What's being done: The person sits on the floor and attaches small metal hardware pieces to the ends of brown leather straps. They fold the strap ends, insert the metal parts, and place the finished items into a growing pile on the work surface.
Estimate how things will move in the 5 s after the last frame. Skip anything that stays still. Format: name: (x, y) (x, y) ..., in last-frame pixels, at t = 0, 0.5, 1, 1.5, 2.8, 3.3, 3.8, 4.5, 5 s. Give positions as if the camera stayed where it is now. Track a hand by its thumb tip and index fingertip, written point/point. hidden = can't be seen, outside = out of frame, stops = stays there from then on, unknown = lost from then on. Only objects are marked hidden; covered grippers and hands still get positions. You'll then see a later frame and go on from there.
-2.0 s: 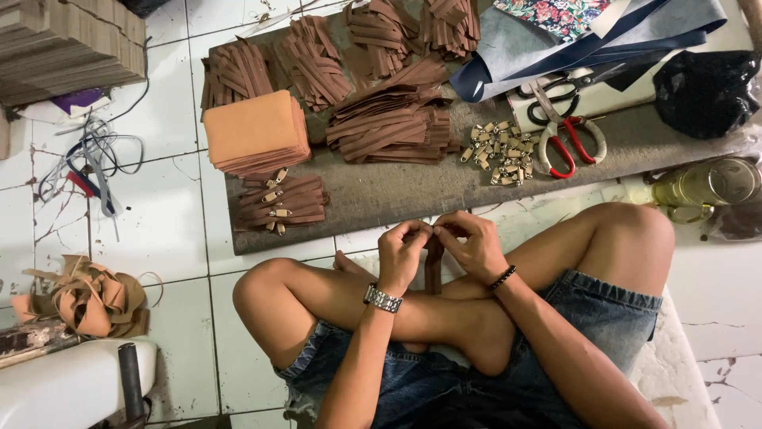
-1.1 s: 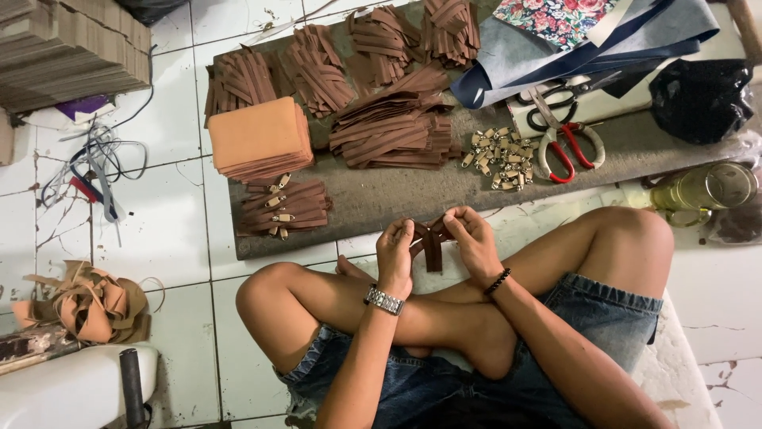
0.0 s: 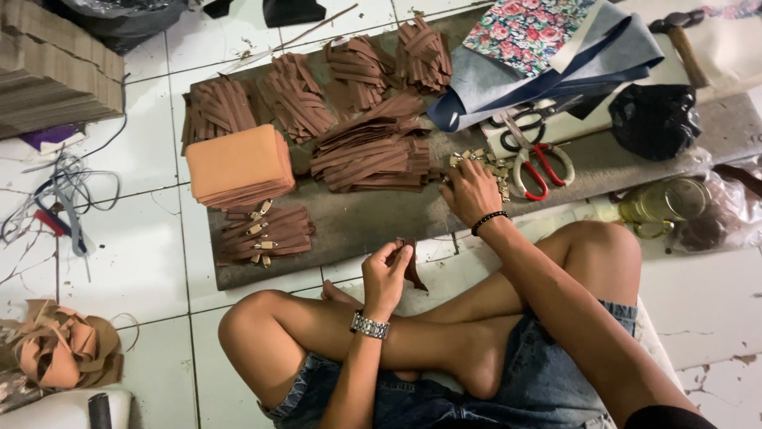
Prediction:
brown zipper strip: (412, 265) (413, 266) (424, 278) (426, 265) (410, 251) (411, 254) (409, 254) (410, 254) (417, 263)
small metal zipper slider: hidden (475, 214) (451, 249) (464, 251) (442, 249) (428, 250) (426, 249) (424, 247) (424, 243)
left hand: (408, 247)/(411, 251) (407, 246)/(409, 251) (426, 255)/(424, 254) (433, 254)/(430, 255) (422, 252)/(421, 253) (422, 256)/(421, 261) (422, 255)/(416, 265) (422, 253)/(419, 256) (412, 244)/(417, 248)
right hand: (445, 187)/(449, 175) (479, 217)/(478, 209) (458, 248)/(450, 245) (458, 259)/(461, 245) (439, 244)/(442, 240) (431, 248)/(435, 245) (431, 250)/(432, 247) (429, 253)/(430, 242) (432, 246)/(432, 238)

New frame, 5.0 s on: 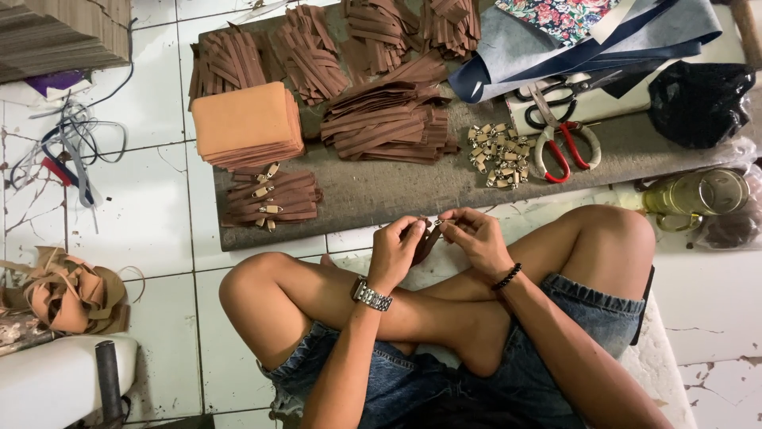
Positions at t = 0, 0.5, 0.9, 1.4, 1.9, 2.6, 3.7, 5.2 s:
brown zipper strip: (424, 243) (429, 249) (426, 253) (425, 252) (428, 255) (422, 260) (427, 256) (430, 252)
left hand: (421, 224)/(426, 228) (426, 229)/(422, 240) (425, 237)/(420, 244) (436, 240)/(433, 247) (435, 238)/(438, 244) (436, 240)/(436, 249) (435, 236)/(434, 251) (438, 234)/(437, 250)

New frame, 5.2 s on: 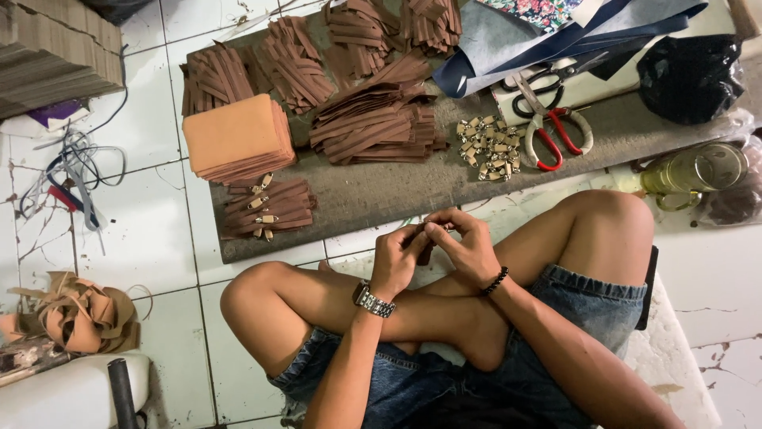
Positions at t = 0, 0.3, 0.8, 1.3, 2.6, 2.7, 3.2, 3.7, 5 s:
brown zipper strip: (424, 249) (422, 249) (423, 242) (424, 241) (423, 245) (422, 248) (423, 247) (421, 246) (418, 231)
left hand: (430, 230)/(431, 247) (424, 233)/(428, 248) (427, 229)/(429, 233) (428, 231)/(431, 230) (429, 229)/(431, 229) (428, 231)/(431, 232) (429, 228)/(432, 235) (425, 235)/(428, 244) (404, 218)/(408, 214)
right hand: (428, 226)/(428, 218) (424, 228)/(422, 223) (423, 234)/(422, 223) (426, 229)/(429, 220) (423, 231)/(427, 226) (423, 234)/(426, 228) (422, 229)/(426, 227) (416, 229)/(422, 230) (413, 246)/(424, 214)

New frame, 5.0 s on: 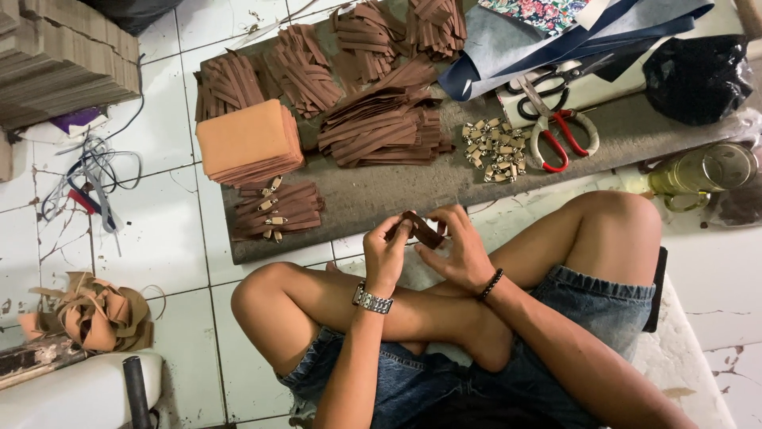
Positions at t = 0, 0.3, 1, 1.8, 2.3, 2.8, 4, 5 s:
brown zipper strip: (423, 231) (419, 227) (429, 241) (430, 246) (423, 243) stops
left hand: (410, 219)/(414, 215) (406, 220)/(408, 220) (413, 224)/(417, 225) (416, 219)/(418, 227) (404, 218)/(408, 228) (414, 219)/(417, 229) stops
right hand: (419, 246)/(429, 214) (429, 234)/(424, 227) (424, 232)/(420, 237) (419, 229)/(407, 235) (417, 233)/(409, 241) (419, 229)/(408, 238) (417, 235)/(420, 244) (417, 239)/(422, 248)

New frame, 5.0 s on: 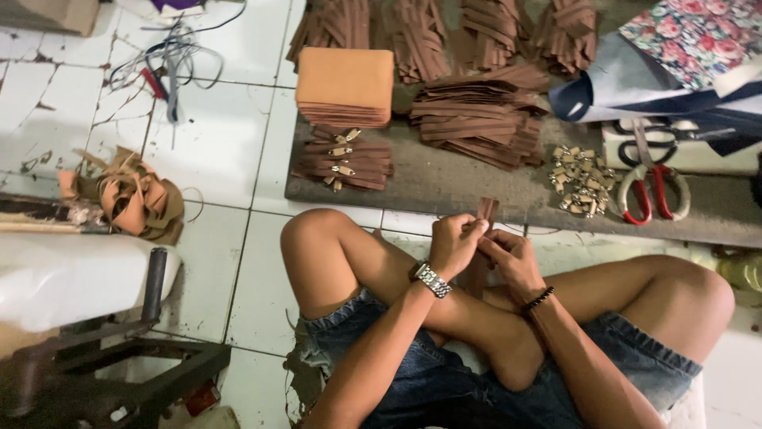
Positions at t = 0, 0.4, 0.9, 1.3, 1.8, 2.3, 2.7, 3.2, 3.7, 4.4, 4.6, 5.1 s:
brown zipper strip: (480, 244) (488, 227) (415, 156) (354, 146) (353, 137) stops
brown zipper strip: hidden hidden hidden hidden hidden hidden (479, 196) (492, 247) (495, 258) (492, 250) (488, 239) (488, 240)
left hand: (485, 222)/(482, 233) (489, 210)/(495, 213) (428, 194)/(437, 183) (471, 220)/(478, 215) (485, 214)/(490, 213) (468, 211)/(473, 207) (463, 194)/(458, 187) (489, 225)/(482, 225) (502, 230)/(498, 230) (489, 223)/(493, 224) (478, 215)/(481, 215) (495, 219)/(491, 219)
right hand: (479, 238)/(480, 249) (488, 234)/(485, 234) (415, 169)/(415, 153) (370, 155)/(373, 152) (487, 142)/(488, 140) (473, 113)/(477, 106) (492, 222)/(494, 209) (503, 254)/(494, 249) (504, 240)/(503, 233) (500, 231)/(499, 225) (508, 224)/(507, 221) (510, 221)/(509, 219)

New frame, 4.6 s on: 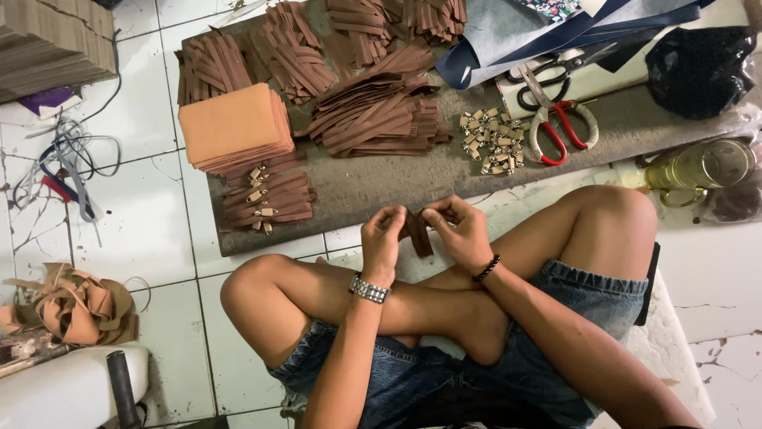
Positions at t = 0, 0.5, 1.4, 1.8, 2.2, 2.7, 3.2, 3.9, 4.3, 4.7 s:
small metal zipper slider: hidden hidden hidden hidden hidden (479, 171) (459, 204) (442, 207) (437, 212) (433, 213)
left hand: (402, 211)/(405, 209) (415, 211)/(413, 211) (427, 218)/(428, 220) (425, 219)/(420, 220) (421, 215)/(417, 217) (417, 213)/(413, 214) (424, 221)/(424, 221) stops
right hand: (429, 211)/(429, 208) (432, 206)/(433, 204) (426, 211)/(429, 208) (500, 168)/(499, 158) (500, 163)/(496, 152) (483, 171)/(477, 166) (459, 210)/(468, 210) (445, 211)/(448, 204) (443, 209)/(443, 207) (440, 213)/(442, 210)

